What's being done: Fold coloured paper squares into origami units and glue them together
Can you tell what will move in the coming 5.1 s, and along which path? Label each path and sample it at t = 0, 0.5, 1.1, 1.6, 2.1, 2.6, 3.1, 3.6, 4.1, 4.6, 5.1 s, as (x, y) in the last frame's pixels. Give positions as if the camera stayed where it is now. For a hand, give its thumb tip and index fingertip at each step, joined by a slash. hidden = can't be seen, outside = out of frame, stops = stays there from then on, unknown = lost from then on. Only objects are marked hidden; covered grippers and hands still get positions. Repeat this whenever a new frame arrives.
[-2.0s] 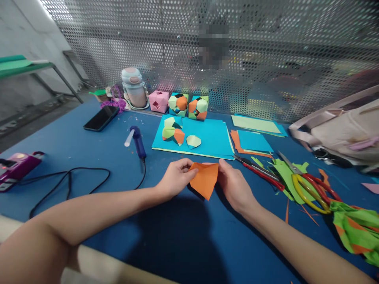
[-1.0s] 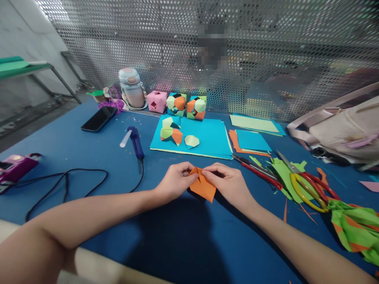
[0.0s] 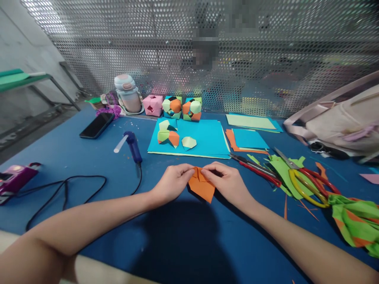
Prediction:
orange origami paper: (202, 185) (201, 189) (202, 191) (204, 195) (204, 195) (203, 185) (203, 184) (202, 186) (202, 181) stops
left hand: (194, 170)/(200, 175) (197, 173)/(201, 176) (198, 175)/(201, 180) (199, 177)/(200, 184) (196, 178)/(200, 183) (195, 176)/(197, 178) (197, 174)/(195, 177) (194, 177)/(193, 179) (193, 178)/(191, 179) stops
right hand: (204, 170)/(201, 174) (202, 173)/(197, 173) (203, 174)/(199, 178) (202, 176)/(196, 179) (201, 175)/(196, 173) (202, 175)/(202, 182) (202, 177)/(197, 175) (205, 179)/(196, 174) (205, 179)/(197, 170) (205, 171)/(197, 172) (203, 173)/(196, 175)

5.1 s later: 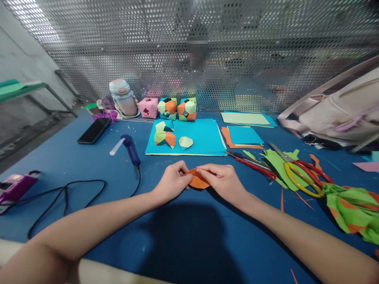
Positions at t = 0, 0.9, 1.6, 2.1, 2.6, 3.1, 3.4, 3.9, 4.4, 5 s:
orange origami paper: (198, 179) (199, 168) (195, 173) (196, 171) (195, 176) (195, 178) (196, 176) stops
left hand: (190, 177)/(188, 177) (189, 167)/(184, 169) (195, 168)/(195, 174) (195, 167)/(198, 169) (191, 167)/(194, 168) (193, 169)/(195, 167) (196, 171)/(196, 165) (192, 167)/(196, 169) (190, 167)/(195, 168) (192, 168)/(193, 167)
right hand: (200, 171)/(193, 173) (208, 157)/(200, 149) (200, 174)/(197, 170) (202, 170)/(199, 168) (205, 171)/(196, 170) (205, 173)/(193, 172) (204, 171)/(197, 169) (204, 172)/(198, 170) (208, 173)/(195, 172) (200, 173)/(199, 167)

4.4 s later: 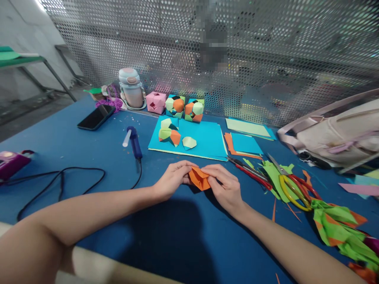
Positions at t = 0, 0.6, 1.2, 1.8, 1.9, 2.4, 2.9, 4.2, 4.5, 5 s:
left hand: (194, 167)/(198, 169) (196, 168)/(196, 168) (196, 167)/(197, 169) (194, 174)/(197, 174) (196, 176)/(198, 177) (197, 178)/(203, 174) (195, 171)/(199, 175) (194, 172)/(192, 173) (198, 172)/(205, 173) (196, 172)/(200, 176)
right hand: (211, 175)/(199, 173) (203, 174)/(202, 168) (206, 171)/(204, 173) (200, 178)/(200, 173) (202, 177)/(201, 174) (205, 176)/(205, 172) (206, 177)/(204, 179) (204, 172)/(204, 176) (204, 172)/(204, 180) (204, 173)/(199, 172)

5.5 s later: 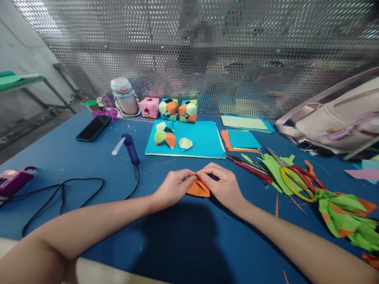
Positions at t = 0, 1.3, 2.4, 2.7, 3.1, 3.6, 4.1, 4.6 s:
orange origami paper: (198, 187) (194, 184) (192, 179) (189, 174) (193, 177) (195, 182) (195, 183) (196, 186)
left hand: (196, 177)/(198, 182) (198, 177)/(194, 176) (193, 172)/(196, 171) (191, 168)/(191, 169) (191, 172)/(190, 174) (192, 170)/(198, 172) (194, 172)/(198, 174) (194, 173)/(198, 177)

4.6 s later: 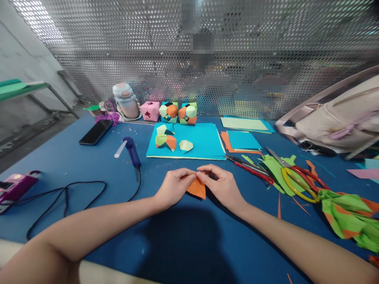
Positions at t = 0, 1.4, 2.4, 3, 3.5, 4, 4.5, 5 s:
orange origami paper: (197, 188) (197, 186) (197, 180) (186, 168) (186, 165) (185, 161) stops
blue paper square: (243, 140) (243, 140) (243, 140) (237, 141) (237, 144) (206, 172) (196, 184) (201, 183)
left hand: (196, 175)/(200, 179) (195, 179)/(198, 181) (191, 176)/(199, 175) (180, 164)/(187, 163) (191, 169)/(190, 168) (192, 168)/(202, 178) (193, 180)/(196, 179) (191, 185)/(201, 169)
right hand: (199, 174)/(197, 174) (203, 176)/(199, 178) (199, 174)/(200, 181) (243, 147)/(238, 140) (241, 142)/(243, 140) (217, 177)/(210, 174) (204, 201)/(193, 196) (212, 202)/(202, 198)

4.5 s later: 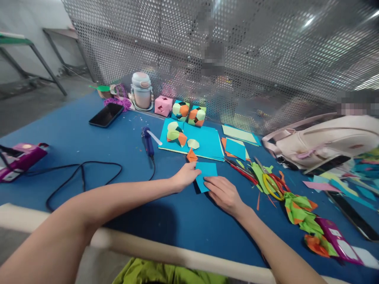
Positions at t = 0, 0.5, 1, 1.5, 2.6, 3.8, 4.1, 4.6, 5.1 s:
blue paper square: (206, 175) (211, 175) (218, 185) (209, 185) (205, 184) (202, 186) (202, 185) (201, 175) (202, 176)
left hand: (202, 173)/(204, 172) (201, 176)/(208, 164) (203, 180)/(209, 167) (198, 169)/(202, 165) (194, 166)/(199, 169) (194, 167)/(198, 171) (195, 165)/(198, 169) (203, 189)/(203, 184) (200, 192)/(201, 184)
right hand: (210, 190)/(203, 184) (216, 191)/(210, 187) (222, 177)/(222, 176) (220, 193)/(212, 188) (215, 194)/(206, 190) (209, 203)/(200, 197) (209, 202)/(199, 197) (210, 201)/(199, 198) (210, 199)/(200, 198)

